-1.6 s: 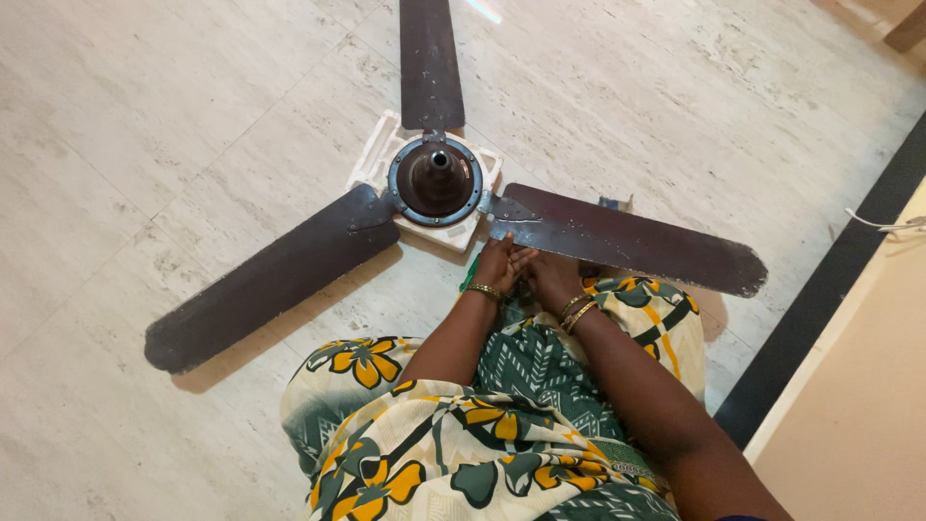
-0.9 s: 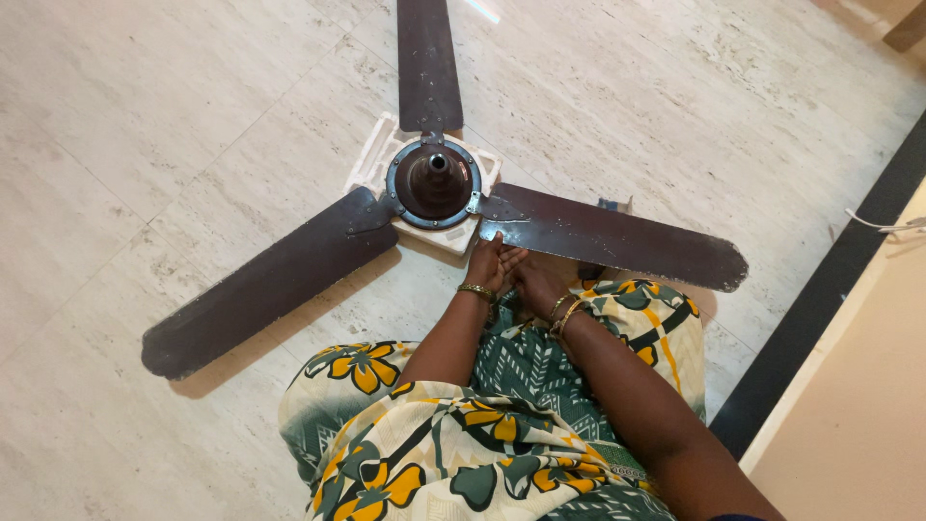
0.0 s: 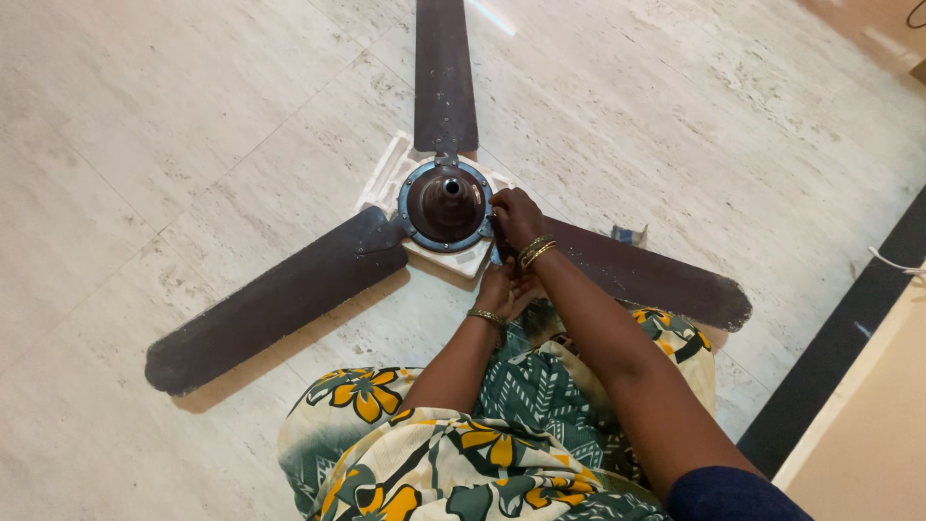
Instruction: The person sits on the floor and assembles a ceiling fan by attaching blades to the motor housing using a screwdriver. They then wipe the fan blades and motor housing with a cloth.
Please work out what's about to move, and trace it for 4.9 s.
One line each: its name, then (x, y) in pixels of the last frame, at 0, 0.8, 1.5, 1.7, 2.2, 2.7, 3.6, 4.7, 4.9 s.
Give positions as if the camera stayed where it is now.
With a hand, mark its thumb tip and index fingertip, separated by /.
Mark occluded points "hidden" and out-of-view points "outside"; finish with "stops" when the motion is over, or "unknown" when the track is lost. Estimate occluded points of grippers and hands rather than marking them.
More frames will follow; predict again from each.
dark brown fan blade: (631, 272) (629, 275) (630, 277) (629, 277) (627, 276) (625, 275) (621, 273) (611, 279) (612, 280)
right hand: (495, 210)/(494, 201) (496, 213)/(497, 204) (497, 213)/(497, 206) (495, 213)/(496, 208) (494, 212)/(491, 209) (493, 214)/(495, 207) (495, 214)/(496, 200) (455, 360)/(439, 340) (458, 358)/(443, 338)

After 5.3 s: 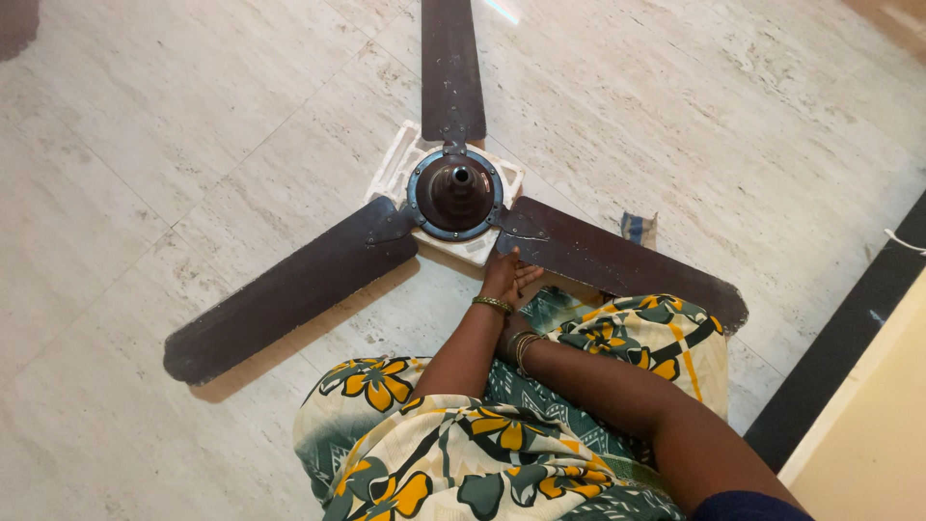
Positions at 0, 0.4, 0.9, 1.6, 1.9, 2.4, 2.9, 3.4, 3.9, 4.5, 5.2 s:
green-handled screwdriver: hidden (461, 302) (498, 291) (563, 272) (604, 260) (532, 215) (533, 210) (534, 213) (534, 215) (535, 214) (543, 211)
right hand: (471, 343)/(458, 326) (467, 347)/(455, 331) (454, 341)/(443, 329) (541, 365)/(524, 352) (573, 258)/(592, 251) (501, 210)/(502, 199) stops

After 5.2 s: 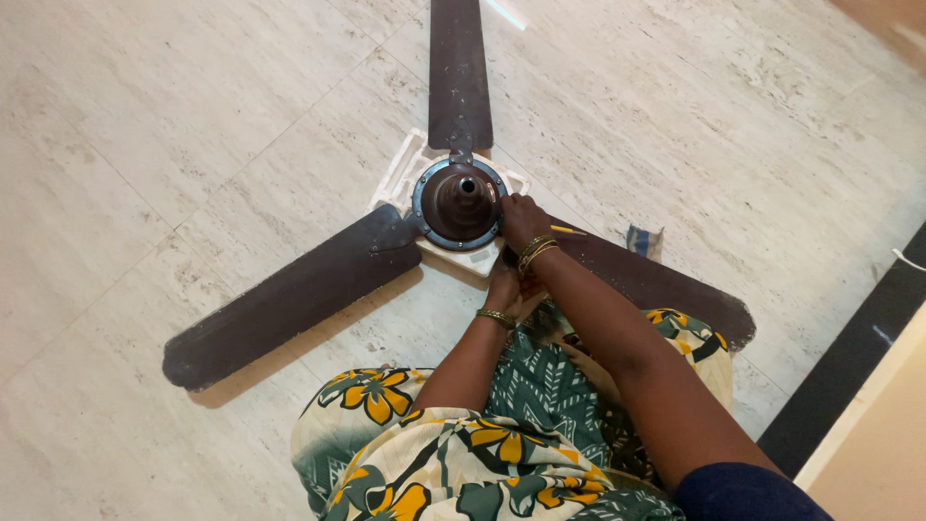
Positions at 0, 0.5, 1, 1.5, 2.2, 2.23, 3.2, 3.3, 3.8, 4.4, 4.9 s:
green-handled screwdriver: (547, 224) (547, 194) (561, 199) (528, 200) (524, 197) (524, 197) (517, 195) (517, 193) (509, 191) stops
right hand: (506, 218)/(505, 208) (529, 187)/(545, 181) (561, 199)/(585, 181) (526, 204)/(539, 175) (521, 198)/(534, 171) (521, 198)/(534, 171) (513, 198)/(505, 172) (507, 199)/(503, 173) (508, 197)/(502, 172) (507, 198)/(500, 175) (512, 194)/(500, 182)

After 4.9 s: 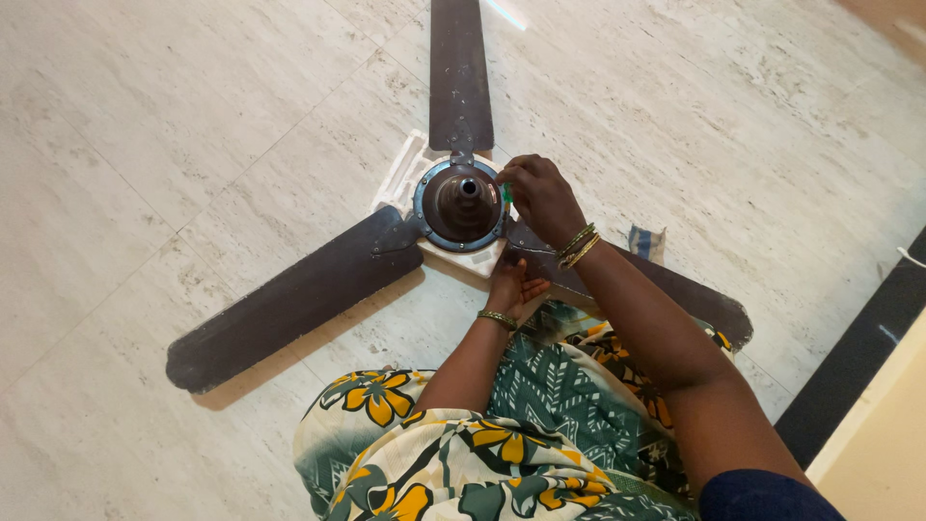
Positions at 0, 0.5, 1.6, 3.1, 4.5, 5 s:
dark brown fan blade: (645, 279) (648, 280) (659, 284) (663, 287) (651, 284) (649, 284)
right hand: (512, 192)/(500, 181) (507, 198)/(500, 182) (506, 186)/(513, 174) (520, 192)/(513, 169) (513, 185)/(528, 174) (513, 178)/(523, 167)

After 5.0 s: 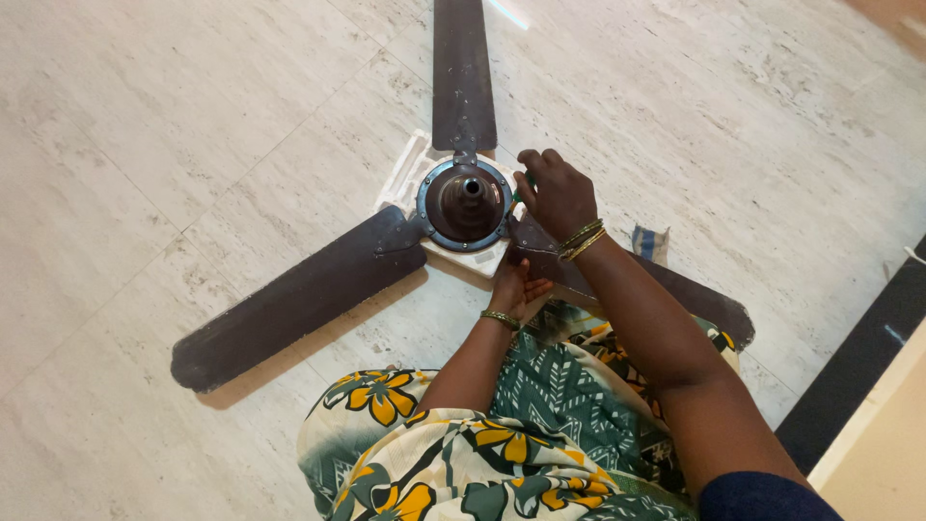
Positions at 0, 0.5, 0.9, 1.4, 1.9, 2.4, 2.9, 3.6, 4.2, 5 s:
right hand: (515, 177)/(526, 166) (513, 198)/(525, 183) (506, 189)/(527, 172) (511, 190)/(526, 184) (513, 193)/(538, 184) (521, 194)/(526, 178) (520, 184)/(521, 166) (519, 196)/(524, 170) (510, 201)/(510, 172) (511, 208)/(514, 184)

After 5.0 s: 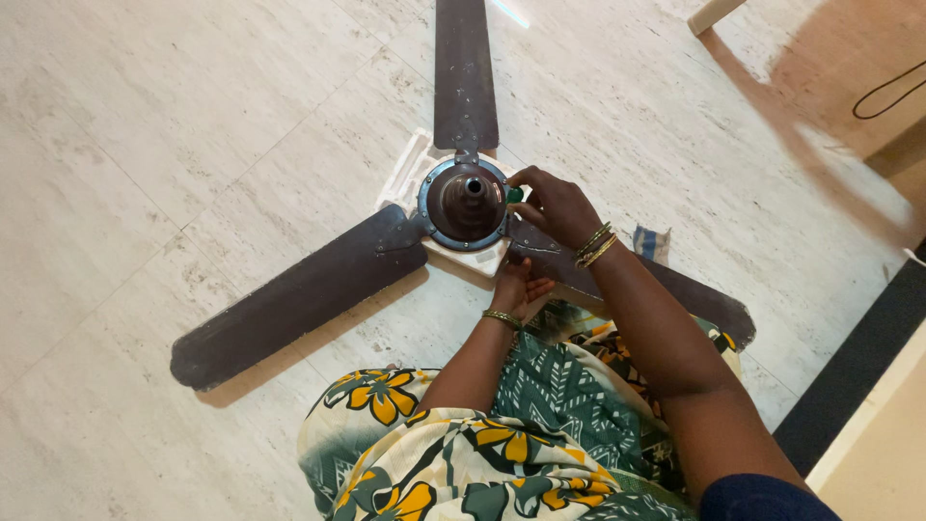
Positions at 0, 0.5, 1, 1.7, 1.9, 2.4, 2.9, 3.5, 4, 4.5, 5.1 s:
dark brown fan blade: (655, 284) (655, 284) (626, 277) (632, 279) (632, 279) (632, 279) (632, 279) (632, 279) (632, 279) (632, 279) (638, 268)
green-handled screwdriver: (514, 197) (529, 192) (605, 220) (562, 292) (519, 339) stops
left hand: (528, 257)/(527, 261) (528, 261)/(529, 261) (529, 261)/(536, 263) (483, 260)/(489, 255) (519, 274)/(536, 264) outside outside (489, 435)/(514, 376) (458, 268)/(467, 253) (520, 310)/(508, 294) (524, 271)/(528, 260)
right hand: (513, 209)/(516, 185) (534, 188)/(537, 166) (620, 208)/(626, 188) (584, 264)/(576, 251) (538, 292)/(528, 288) (515, 301)/(515, 293) (507, 287)/(530, 253) (528, 278)/(529, 270) (488, 318)/(479, 313) (559, 240)/(557, 232) (527, 232)/(525, 223)

